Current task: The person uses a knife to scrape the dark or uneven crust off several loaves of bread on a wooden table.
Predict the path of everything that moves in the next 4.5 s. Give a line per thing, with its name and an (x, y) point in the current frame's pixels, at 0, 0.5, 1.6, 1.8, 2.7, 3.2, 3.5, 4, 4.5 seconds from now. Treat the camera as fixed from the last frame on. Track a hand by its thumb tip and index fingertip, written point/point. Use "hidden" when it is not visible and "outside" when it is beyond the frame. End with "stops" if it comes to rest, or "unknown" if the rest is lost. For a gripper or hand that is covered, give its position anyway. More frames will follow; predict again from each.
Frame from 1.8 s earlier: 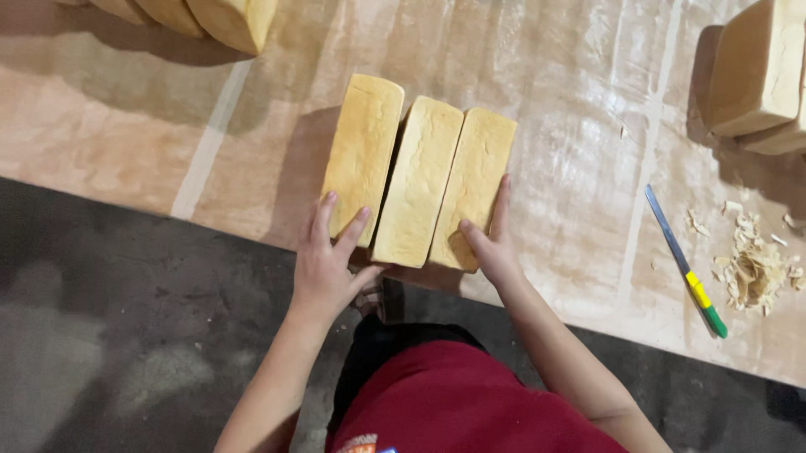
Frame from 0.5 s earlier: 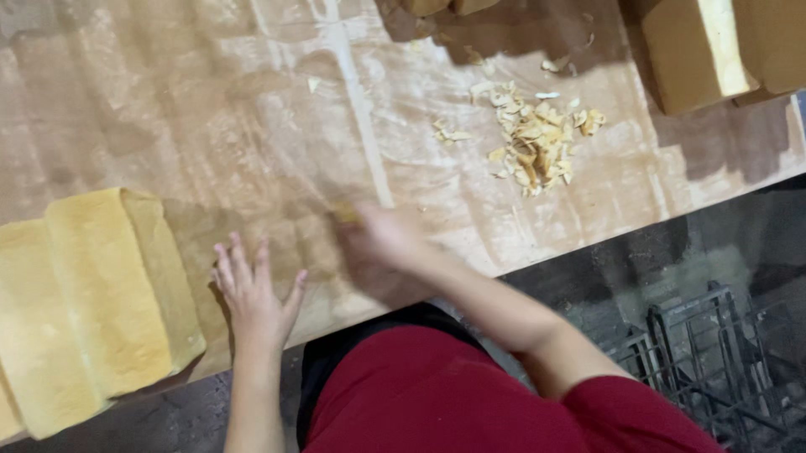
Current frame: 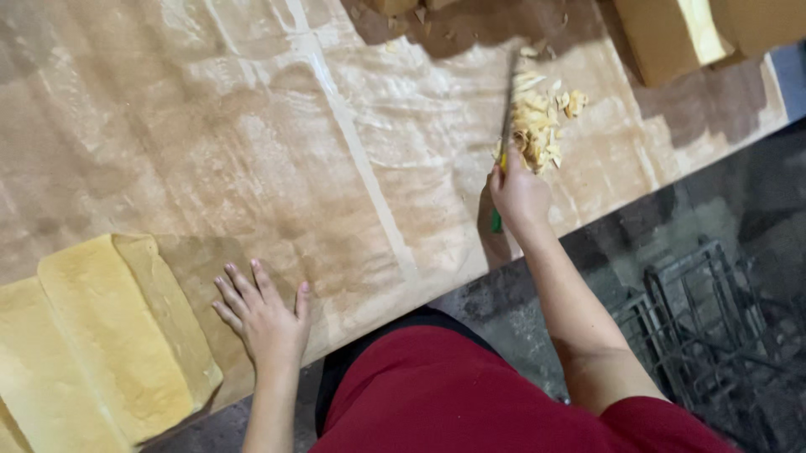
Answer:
long knife with green and yellow handle: (506, 138) (494, 128) (436, 191) (431, 246) (307, 336) (383, 292) (392, 207) (384, 208) (367, 209)
golden bread loaf: (126, 333) (126, 333) (169, 323) (253, 347) (203, 337) (219, 335) (217, 331) (217, 331) (216, 318)
pile of crust shavings: (536, 126) (540, 106) (415, 190) stops
left hand: (306, 288)/(254, 263) (302, 286)/(250, 260) (193, 305)/(108, 269) (249, 337)/(212, 269) (265, 325)/(225, 291) (196, 407)/(193, 421) (118, 429)/(96, 403) (185, 449)/outside (173, 384)/(168, 347)
right hand: (484, 175)/(497, 145) (474, 167)/(481, 146) (453, 210)/(452, 179) (439, 232)/(427, 194) (370, 316)/(346, 302) (385, 284)/(376, 249) (401, 211)/(392, 208) (394, 210)/(386, 205) (394, 198)/(382, 201)

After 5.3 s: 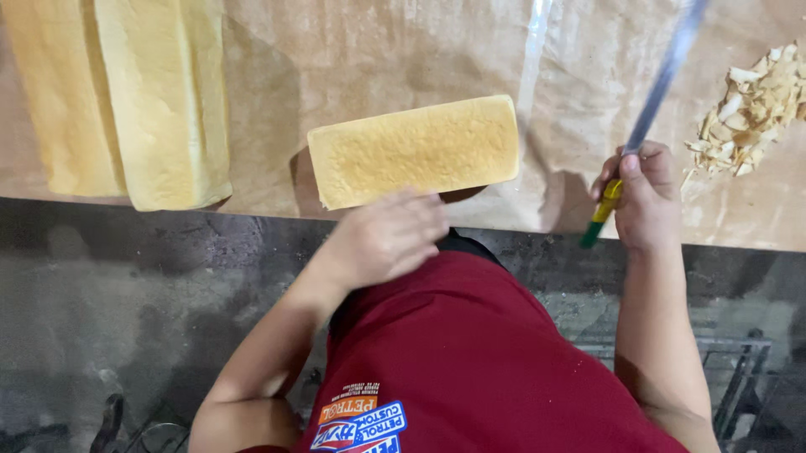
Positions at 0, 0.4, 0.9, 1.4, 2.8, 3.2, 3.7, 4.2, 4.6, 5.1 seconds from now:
long knife with green and yellow handle: (641, 130) (567, 198) (587, 237) (600, 226) (568, 196) (596, 183) (607, 171) (601, 192) (560, 183) (544, 191)
golden bread loaf: (414, 151) (414, 151) (407, 160) (409, 156) (401, 162) (407, 156) (430, 158) (422, 139) (414, 134) (429, 127)
left hand: (422, 242)/(431, 188) (416, 227)/(412, 155) (466, 233)/(481, 179) (472, 221)/(449, 214) (485, 138)/(470, 120) (418, 196)/(457, 127) (415, 193)/(407, 92) (384, 164)/(373, 121) (408, 200)/(405, 170) (382, 205)/(319, 106)
right hand: (630, 156)/(626, 150) (585, 214)/(582, 194) (590, 256)/(580, 225) (595, 253)/(594, 223) (577, 212)/(575, 183) (592, 207)/(599, 170) (590, 186)/(590, 157) (590, 188)/(588, 166) (549, 198)/(532, 176) (530, 205)/(512, 198)

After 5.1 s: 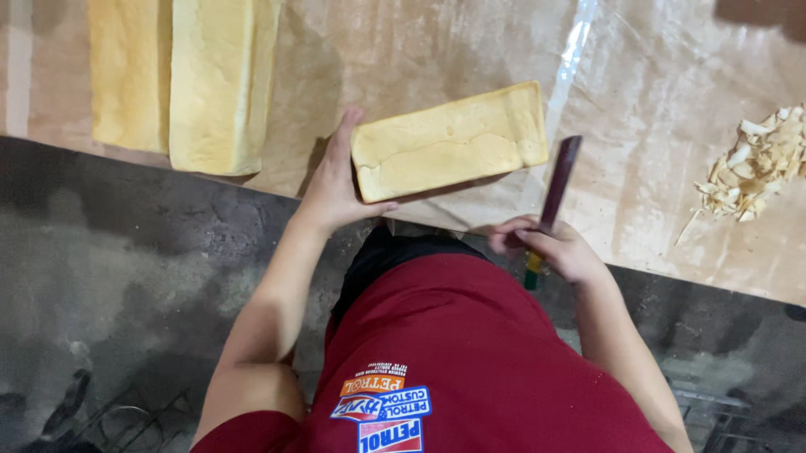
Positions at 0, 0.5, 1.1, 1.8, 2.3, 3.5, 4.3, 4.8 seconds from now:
long knife with green and yellow handle: (549, 216) (598, 216) (554, 205) (594, 188) (584, 179) (711, 225) stops
golden bread loaf: (450, 142) (441, 121) (433, 118) (443, 109) (411, 112) (342, 85) stops
left hand: (391, 212)/(345, 109) (390, 201)/(334, 122) (443, 205)/(447, 146) (430, 189)/(410, 169) (368, 162)/(340, 119) (309, 104)/(231, 32) (402, 220)/(410, 190) (486, 241)/(502, 180)
right hand: (532, 229)/(515, 221) (608, 182)/(599, 159) (552, 209)/(551, 185) (590, 202)/(600, 177) (575, 195)/(586, 168) (442, 140)/(448, 97) (546, 270)/(553, 229) (568, 301)/(589, 261)

